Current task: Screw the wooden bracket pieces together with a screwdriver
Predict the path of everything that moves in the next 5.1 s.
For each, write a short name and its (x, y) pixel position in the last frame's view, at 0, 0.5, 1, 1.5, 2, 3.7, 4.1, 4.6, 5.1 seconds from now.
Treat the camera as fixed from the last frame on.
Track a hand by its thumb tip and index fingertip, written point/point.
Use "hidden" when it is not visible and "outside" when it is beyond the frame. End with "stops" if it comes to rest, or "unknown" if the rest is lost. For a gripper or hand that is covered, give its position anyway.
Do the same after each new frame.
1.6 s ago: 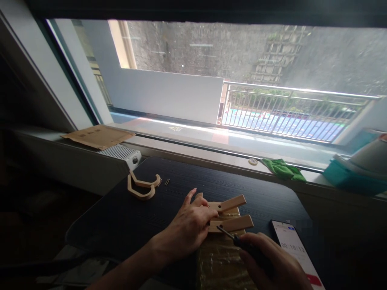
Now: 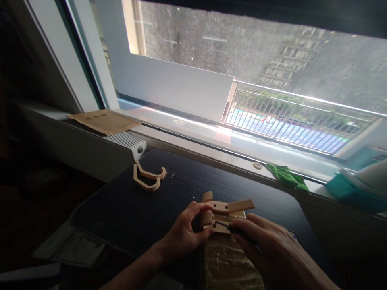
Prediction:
black-handled screwdriver: (235, 230) (235, 231) (222, 217) (226, 214) (224, 212) hidden (218, 216) (217, 217) (224, 213)
left hand: (211, 229)/(214, 208) (213, 227)/(217, 216) (214, 226)/(215, 224) stops
right hand: (241, 237)/(235, 241) (242, 237)/(234, 240) (235, 221)/(227, 233) (234, 214)/(232, 223) (230, 214)/(227, 223) unknown

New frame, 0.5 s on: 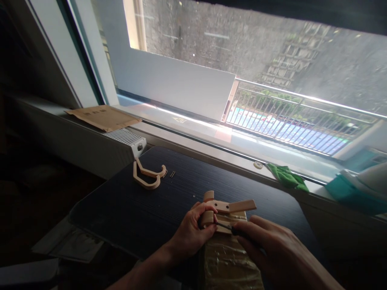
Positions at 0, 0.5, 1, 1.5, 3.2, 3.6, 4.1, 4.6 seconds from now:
black-handled screwdriver: (237, 232) (224, 218) (228, 215) (226, 213) hidden (219, 217) (219, 218) (226, 214)
left hand: (214, 227)/(218, 216) (214, 226)/(216, 224) stops
right hand: (244, 239)/(235, 242) (238, 222)/(229, 234) (236, 216)/(233, 224) (232, 215)/(229, 224) unknown

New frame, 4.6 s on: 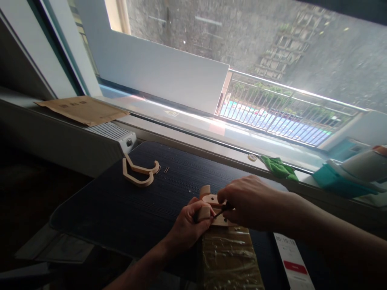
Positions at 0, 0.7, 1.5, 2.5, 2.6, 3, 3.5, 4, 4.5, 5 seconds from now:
black-handled screwdriver: (224, 208) (219, 209) (218, 208) (217, 214) (218, 214) (216, 215) (216, 216) (217, 211) (223, 210) (220, 209)
left hand: (212, 218)/(214, 218) (212, 218)/(213, 218) (211, 221)/(213, 214) (207, 224)/(209, 213) stops
right hand: (228, 210)/(230, 214) (228, 208)/(228, 215) (221, 206)/(232, 211) (225, 211)/(218, 215) (227, 213)/(223, 217) (229, 216)/(216, 211) (222, 213)/(218, 214) (229, 210)/(227, 219) (234, 211)/(227, 214) (224, 209)/(230, 216)

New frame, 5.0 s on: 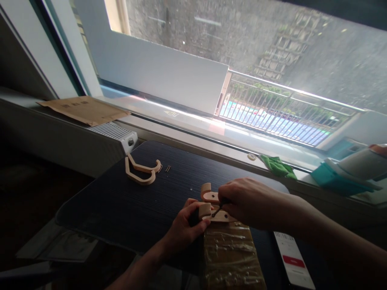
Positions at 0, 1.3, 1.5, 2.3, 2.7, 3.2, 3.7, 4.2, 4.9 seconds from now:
black-handled screwdriver: (221, 205) (230, 199) (226, 206) (261, 160) (241, 206) (232, 202) (230, 206) (225, 199) (222, 205)
left hand: (208, 221)/(211, 211) (212, 216)/(215, 213) (213, 215)/(215, 213) (218, 217)/(215, 212) (214, 217)/(213, 216) (213, 216)/(212, 214) (213, 216)/(212, 214) (213, 219)/(212, 213) (203, 224)/(208, 207)
right hand: (226, 204)/(231, 211) (234, 203)/(231, 204) (233, 203)/(233, 210) (262, 162)/(262, 157) (249, 195)/(249, 202) (236, 192)/(236, 198) (233, 196)/(232, 199) (225, 192)/(226, 194) (223, 208)/(222, 202)

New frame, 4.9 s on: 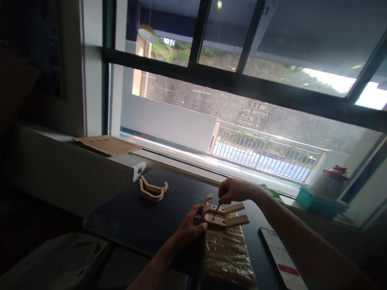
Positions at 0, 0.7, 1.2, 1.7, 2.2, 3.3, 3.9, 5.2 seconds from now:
right hand: (221, 203)/(220, 201) (218, 194)/(218, 192) (219, 195)/(221, 197) stops

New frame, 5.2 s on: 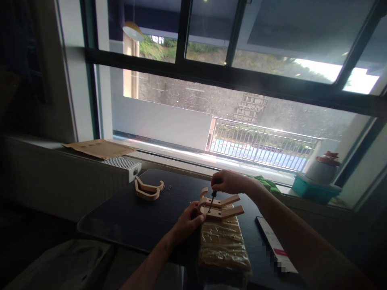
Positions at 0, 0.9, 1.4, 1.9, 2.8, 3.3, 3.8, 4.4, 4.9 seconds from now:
right hand: (214, 189)/(212, 188) (213, 186)/(214, 186) (212, 185)/(214, 185) (212, 186)/(214, 184) (214, 187)/(214, 183) (202, 185)/(203, 179) (212, 186)/(214, 181) stops

